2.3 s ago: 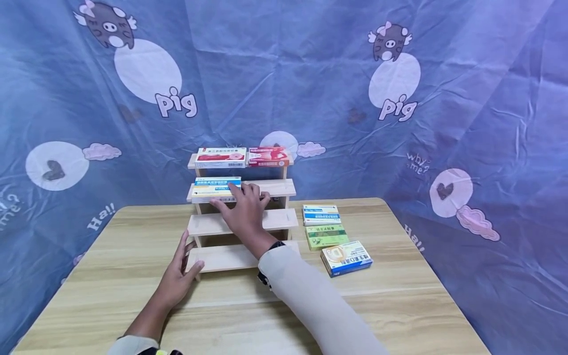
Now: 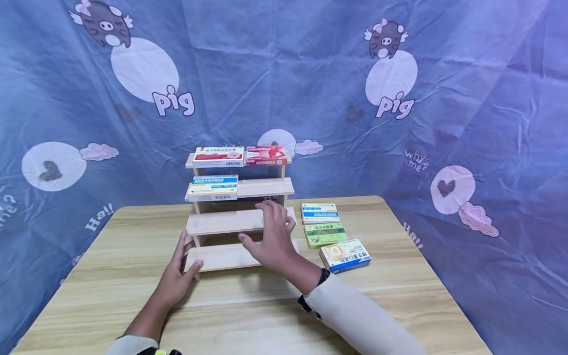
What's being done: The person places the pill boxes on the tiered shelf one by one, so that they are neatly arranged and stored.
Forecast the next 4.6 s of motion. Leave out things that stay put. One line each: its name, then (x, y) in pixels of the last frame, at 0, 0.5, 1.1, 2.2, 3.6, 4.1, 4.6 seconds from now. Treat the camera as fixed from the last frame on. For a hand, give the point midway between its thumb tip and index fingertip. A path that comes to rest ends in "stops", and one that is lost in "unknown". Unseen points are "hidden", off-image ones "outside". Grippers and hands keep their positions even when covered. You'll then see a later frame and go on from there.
right hand: (252, 221) (275, 229) (304, 232) (350, 244) (361, 257) stops

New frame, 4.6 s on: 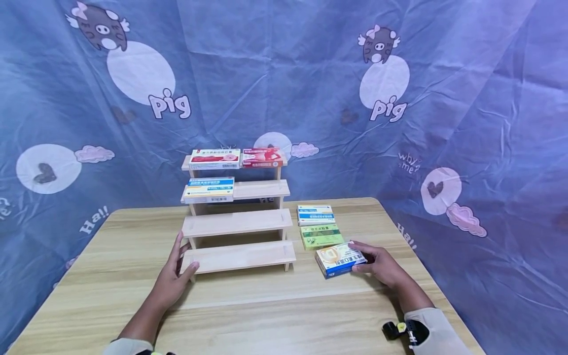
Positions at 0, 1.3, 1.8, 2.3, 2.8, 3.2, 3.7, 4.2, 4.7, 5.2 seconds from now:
dark-blue and orange vitamin D box: (341, 259) (342, 247) (338, 241) (336, 231) (321, 217) (305, 203) (285, 192) (276, 186) (269, 185) (264, 187)
right hand: (357, 260) (360, 248) (358, 243) (356, 235) (340, 221) (322, 207) (303, 194) (293, 186) (284, 184) (279, 182)

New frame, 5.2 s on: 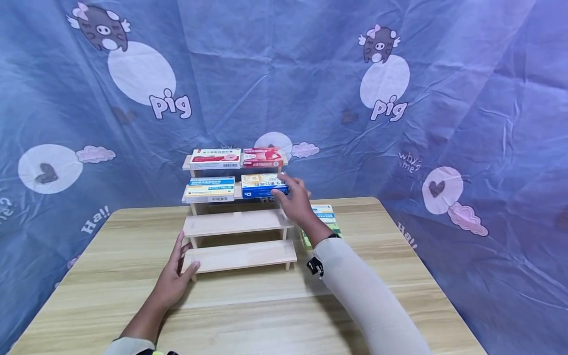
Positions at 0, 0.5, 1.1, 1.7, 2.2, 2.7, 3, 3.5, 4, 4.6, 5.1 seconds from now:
right hand: (280, 182) (278, 181) (284, 182) (286, 182) (290, 183) (312, 193) (318, 201) (326, 212) (332, 222) (337, 225) (343, 230)

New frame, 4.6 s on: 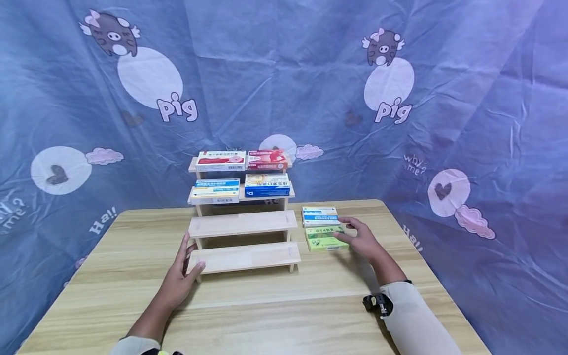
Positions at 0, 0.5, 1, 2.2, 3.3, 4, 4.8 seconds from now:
right hand: (342, 227) (347, 232) (347, 238) (344, 241) (346, 241) (343, 242) (347, 232)

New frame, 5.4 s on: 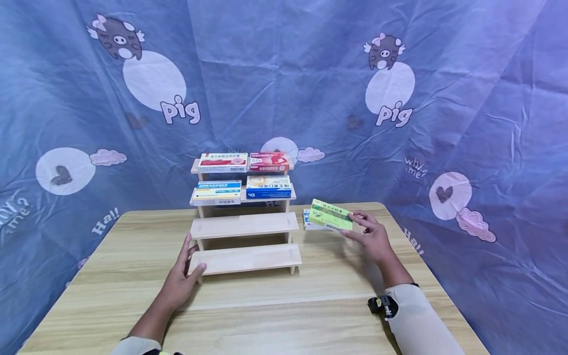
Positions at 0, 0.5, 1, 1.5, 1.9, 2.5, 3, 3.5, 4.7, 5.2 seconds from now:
green pill box: (331, 216) (334, 207) (320, 202) (288, 202) (263, 207) (238, 219) (229, 224) (224, 225) (219, 224) (218, 225)
right hand: (354, 223) (356, 216) (344, 211) (313, 210) (286, 215) (260, 224) (250, 227) (242, 229) (236, 227) (242, 228)

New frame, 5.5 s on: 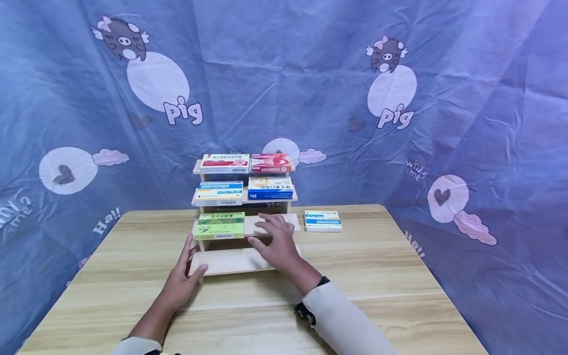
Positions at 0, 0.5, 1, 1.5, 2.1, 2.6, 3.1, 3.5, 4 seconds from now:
right hand: (255, 233) (270, 235) (289, 229) (301, 223) (320, 218) (328, 218) (338, 218) (347, 220) (348, 225)

